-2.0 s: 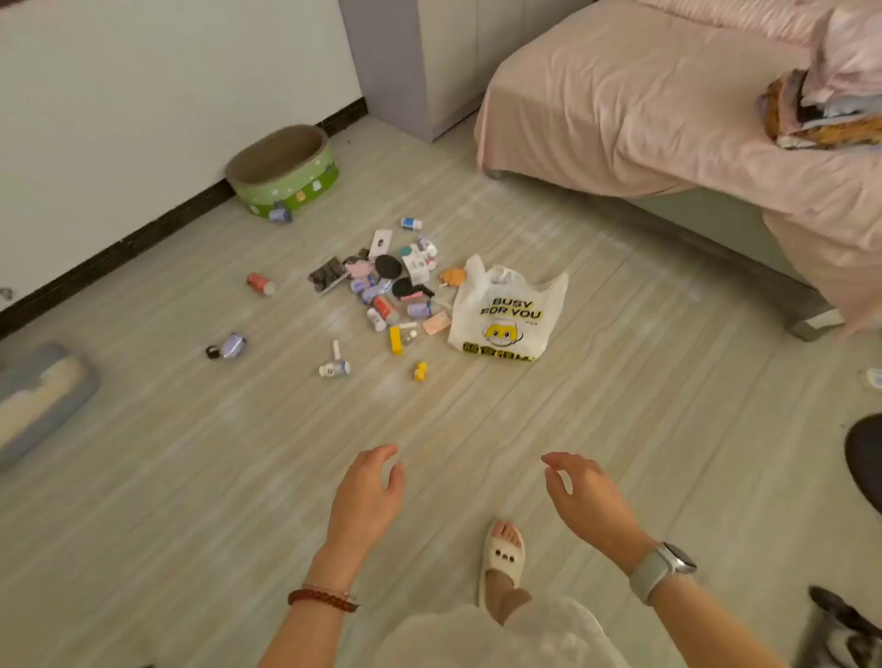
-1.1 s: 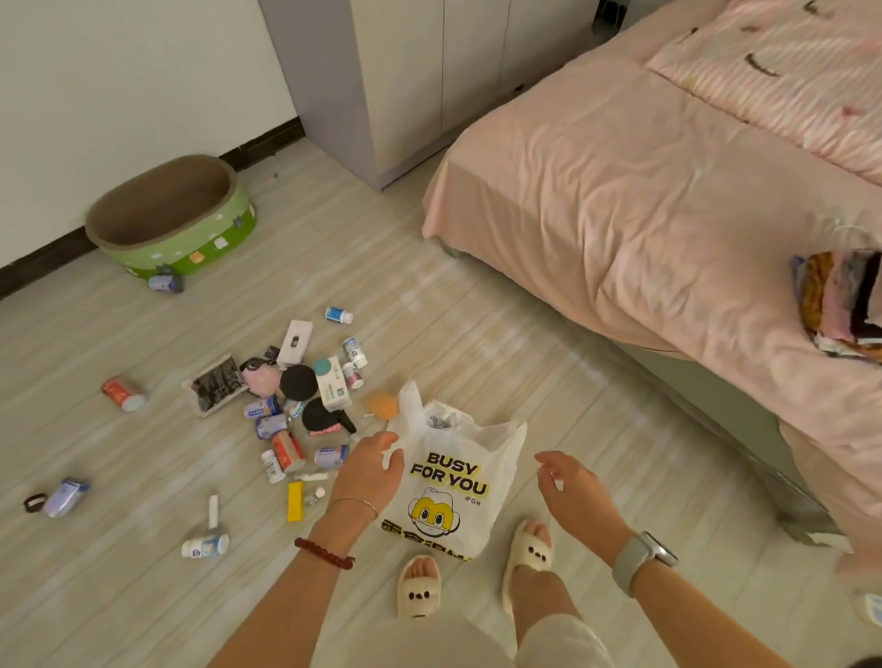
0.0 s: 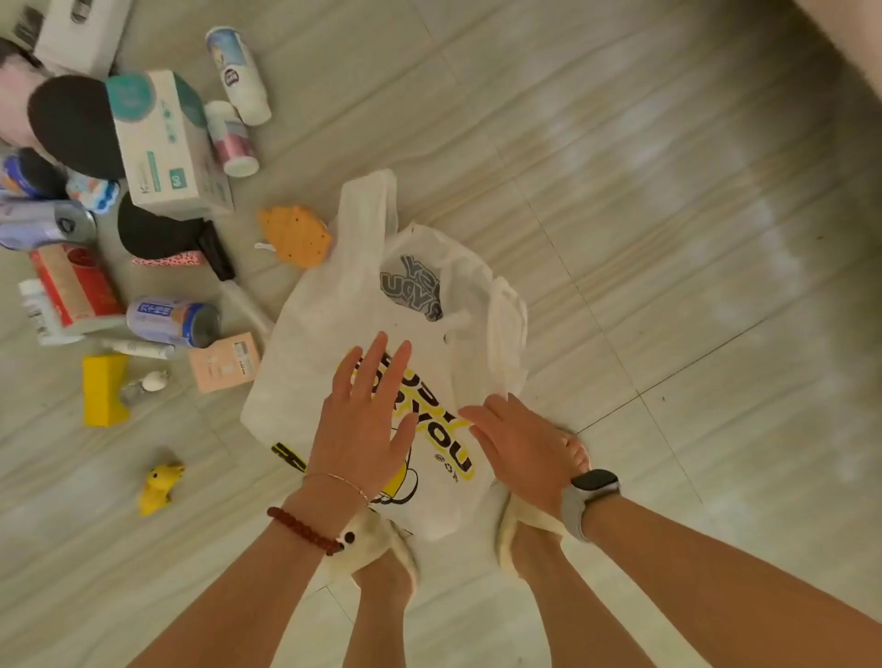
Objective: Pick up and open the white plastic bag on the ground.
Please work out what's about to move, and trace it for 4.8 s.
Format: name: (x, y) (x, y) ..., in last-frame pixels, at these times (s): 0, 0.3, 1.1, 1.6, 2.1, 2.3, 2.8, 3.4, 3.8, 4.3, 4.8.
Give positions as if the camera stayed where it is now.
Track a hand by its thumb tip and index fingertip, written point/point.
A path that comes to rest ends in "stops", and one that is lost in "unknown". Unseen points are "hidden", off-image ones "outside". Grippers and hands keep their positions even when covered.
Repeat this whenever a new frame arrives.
white plastic bag with yellow print: (407, 358) (461, 403) outside hidden hidden hidden hidden hidden hidden hidden hidden
left hand: (415, 410)/(404, 343) (402, 435)/(375, 448) outside unknown
right hand: (474, 418)/(460, 407) (561, 433)/(540, 428) unknown

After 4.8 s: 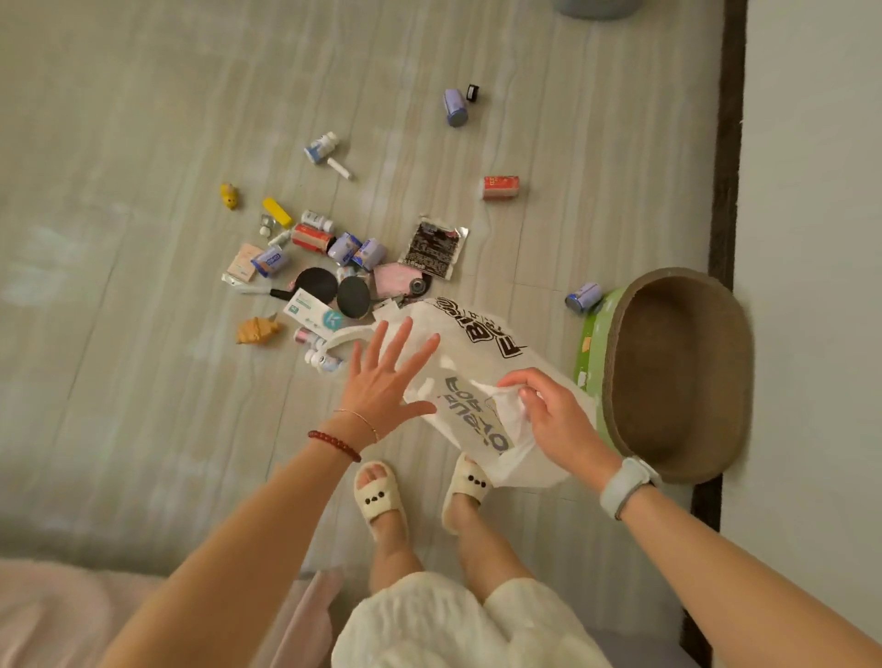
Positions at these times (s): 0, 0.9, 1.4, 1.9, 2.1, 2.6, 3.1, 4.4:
white plastic bag with yellow print: (475, 386) (353, 448) (333, 456) (338, 443) (344, 447) (343, 435) (353, 429) (369, 428)
left hand: (435, 402)/(427, 326) (333, 407)/(331, 407) (293, 404)/(290, 406) (286, 408)/(278, 402) (322, 422)/(320, 409) (303, 425)/(283, 411) (326, 373)/(314, 351) (354, 395)/(346, 380)
right hand: (521, 388)/(495, 386) (456, 404)/(403, 392) (368, 436)/(355, 438) (359, 419)/(350, 408) (361, 442)/(337, 432) (385, 388)/(387, 391) (351, 381)/(354, 364) (363, 378)/(355, 384)

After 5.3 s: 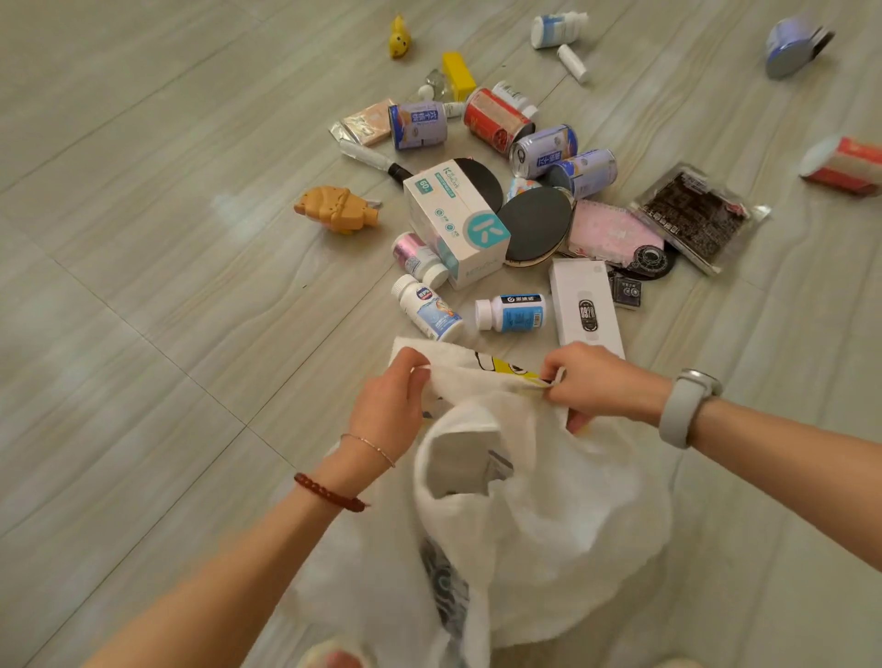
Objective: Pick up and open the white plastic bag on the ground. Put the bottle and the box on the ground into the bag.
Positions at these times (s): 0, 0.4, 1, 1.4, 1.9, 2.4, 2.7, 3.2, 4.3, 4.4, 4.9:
white plastic bag with yellow print: (489, 503) (524, 507) (513, 560) (499, 548) (477, 501) (469, 525) (465, 519) (460, 450) stops
white bottle with pale blue label: (427, 309) (427, 309) (427, 309) (427, 309) (427, 309) (427, 309) (427, 309) (439, 318) (416, 401) stops
white bottle with bright blue and black label: (511, 313) (511, 313) (511, 313) (511, 313) (511, 313) (511, 313) (511, 313) (504, 317) (475, 410) (486, 411) (486, 411)
flat white smart band box: (587, 310) (587, 310) (587, 310) (587, 310) (587, 310) (587, 310) (587, 310) (587, 310) (587, 310) (587, 310) (568, 293)
left hand: (419, 359)/(422, 358) (430, 374)/(444, 389) (440, 406)/(425, 412) (458, 422)/(458, 419) (379, 551)/(409, 423) (423, 447)/(427, 396) (437, 431)/(432, 410) (424, 329)/(451, 287) (397, 403)/(398, 358) (422, 381)/(416, 349) (454, 287)/(407, 220)
right hand: (555, 390)/(540, 395) (550, 385)/(526, 363) (541, 425)/(515, 399) (529, 410)/(503, 401) (591, 501)/(535, 425) (540, 451)/(512, 409) (503, 444)/(494, 420) (513, 331)/(505, 289) (499, 422)/(501, 393) (494, 387)/(497, 363) (545, 325)/(589, 289)

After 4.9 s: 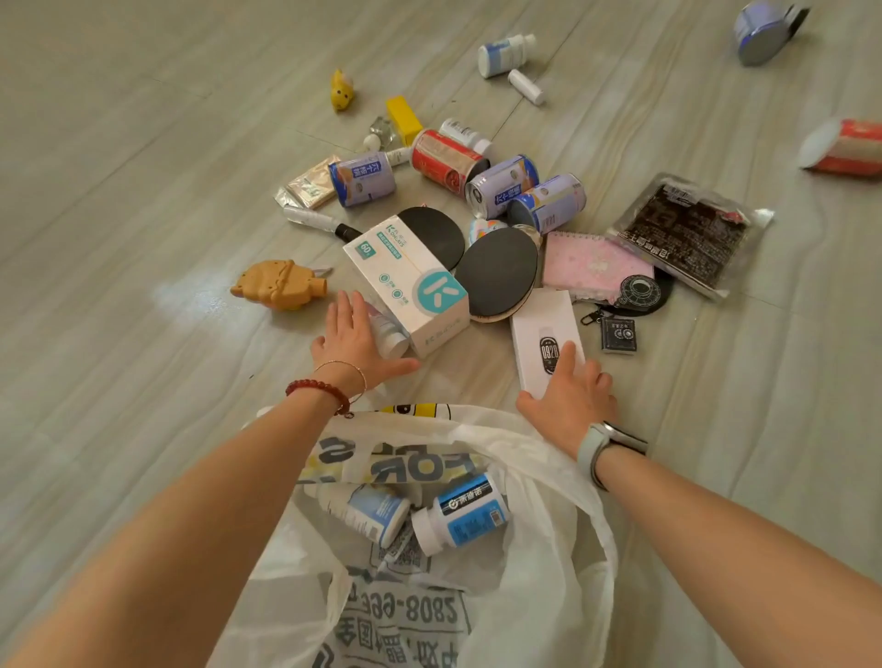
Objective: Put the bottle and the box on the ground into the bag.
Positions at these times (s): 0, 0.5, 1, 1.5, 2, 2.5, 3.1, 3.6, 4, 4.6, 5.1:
white plastic bag with yellow print: (420, 551) (420, 551) (420, 551) (410, 564) (428, 543) (428, 543) (428, 543) (428, 543) (435, 556) (389, 561) (363, 535)
small bottle with pink label: (384, 333) (378, 402) outside outside outside outside outside outside outside hidden hidden
flat white smart band box: (547, 347) (567, 361) (416, 529) (393, 585) stops
orange ice-cream-shaped toy: (280, 284) (280, 284) (280, 284) (280, 284) (280, 284) (283, 281) (249, 306) (230, 636) outside stops
white and teal box: (407, 284) (407, 284) (407, 284) (407, 284) (407, 284) (386, 269) (381, 270) (319, 457) (264, 655) outside outside
left hand: (414, 357)/(353, 289) (418, 431)/(380, 346) (305, 554)/(267, 489) (260, 521)/(213, 509) (320, 414)/(310, 376) (289, 308)/(294, 259) (289, 298)/(273, 291) (318, 541)/(307, 489) (222, 545)/(187, 529) (78, 519)/(102, 511) (30, 490)/(75, 511)
right hand: (525, 389)/(571, 338) (559, 382)/(573, 356) (465, 611)/(440, 520) (385, 576)/(377, 504) (440, 369)/(458, 328) (394, 312)/(412, 252) (395, 313)/(414, 254) (372, 469)/(387, 373) (384, 643)/(358, 540) (317, 658)/(285, 557) (494, 380)/(494, 393)

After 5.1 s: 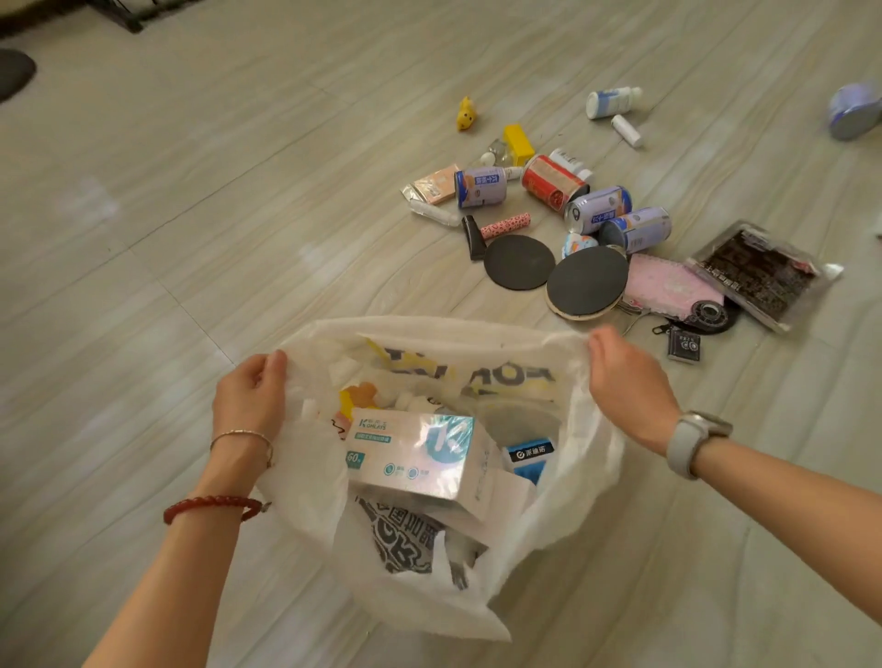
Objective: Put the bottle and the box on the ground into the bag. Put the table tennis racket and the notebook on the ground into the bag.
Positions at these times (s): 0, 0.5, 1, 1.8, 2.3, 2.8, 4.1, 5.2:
white plastic bag with yellow print: (441, 468) (443, 386) (446, 405) (383, 359) (383, 359) (383, 359) (405, 370) (411, 342)
round black paddle-like disc: (520, 262) (520, 262) (520, 262) (520, 262) (521, 252) (541, 229) (404, 340) hidden
round black paddle-like disc with tan edge: (587, 281) (587, 281) (587, 281) (587, 281) (576, 285) (586, 270) (436, 309) (423, 341)
pink spiral notebook: (668, 288) (668, 288) (668, 288) (668, 288) (668, 288) (668, 288) hidden (641, 296)
beige hair claw clip: hidden hidden hidden hidden (628, 235) (628, 235) hidden (616, 257)
left hand: (279, 348)/(296, 372) (308, 280)/(274, 261) (385, 385)/(378, 336) (444, 178)/(445, 165) (529, 262)/(489, 251) (528, 212)/(515, 202) (473, 382)/(476, 379) (624, 265)/(594, 248)
right hand: (596, 341)/(592, 353) (471, 272)/(481, 232) (417, 413)/(421, 332) (536, 226)/(520, 213) (604, 271)/(616, 264) (601, 247)/(596, 241) (433, 280)/(408, 291) (642, 318)/(662, 281)

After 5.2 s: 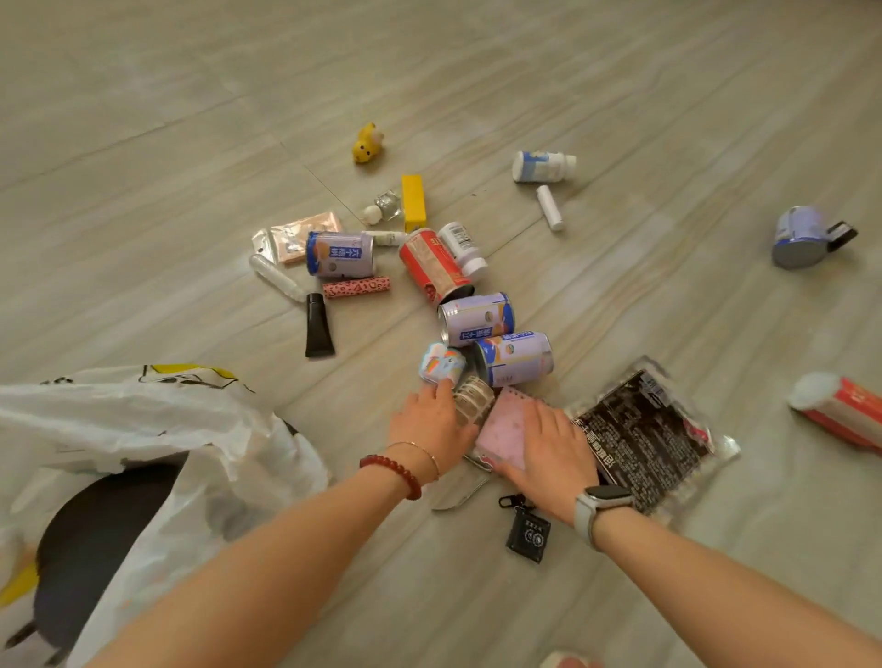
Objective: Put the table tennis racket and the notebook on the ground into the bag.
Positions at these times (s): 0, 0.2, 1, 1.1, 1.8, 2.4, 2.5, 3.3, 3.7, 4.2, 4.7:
white plastic bag with yellow print: (145, 503) (145, 503) (145, 503) (145, 503) (163, 547) (116, 539) stops
pink spiral notebook: (513, 431) (509, 429) (364, 351) (291, 306) (55, 545) (71, 535) stops
beige hair claw clip: (471, 399) (469, 404) (55, 373) (41, 461) (44, 622) stops
metal cuticle nippers: (464, 486) (464, 486) (464, 486) (464, 486) (464, 486) (464, 486) (464, 486) (393, 465) (417, 493) (428, 429) outside
round black zip pouch with tag: (558, 496) (558, 496) (558, 496) (558, 496) (558, 496) (558, 496) (558, 496) (555, 488) (552, 515) (521, 437) (193, 376)
left hand: (472, 420)/(450, 380) (467, 425)/(440, 387) (51, 405)/(20, 368) (8, 491)/outside outside (193, 396)/(189, 353) (337, 419)/(337, 373) (406, 519)/(424, 500) (381, 535)/(414, 480) (429, 459)/(411, 401) outside
right hand: (488, 486)/(530, 430) (484, 448)/(524, 377) (374, 302)/(379, 288) (331, 276)/(327, 257) (106, 544)/(108, 538) (422, 409)/(408, 381) (487, 424)/(476, 397) (536, 489)/(533, 433) (522, 491)/(533, 464) (505, 408)/(504, 400) (221, 323)/(196, 315)

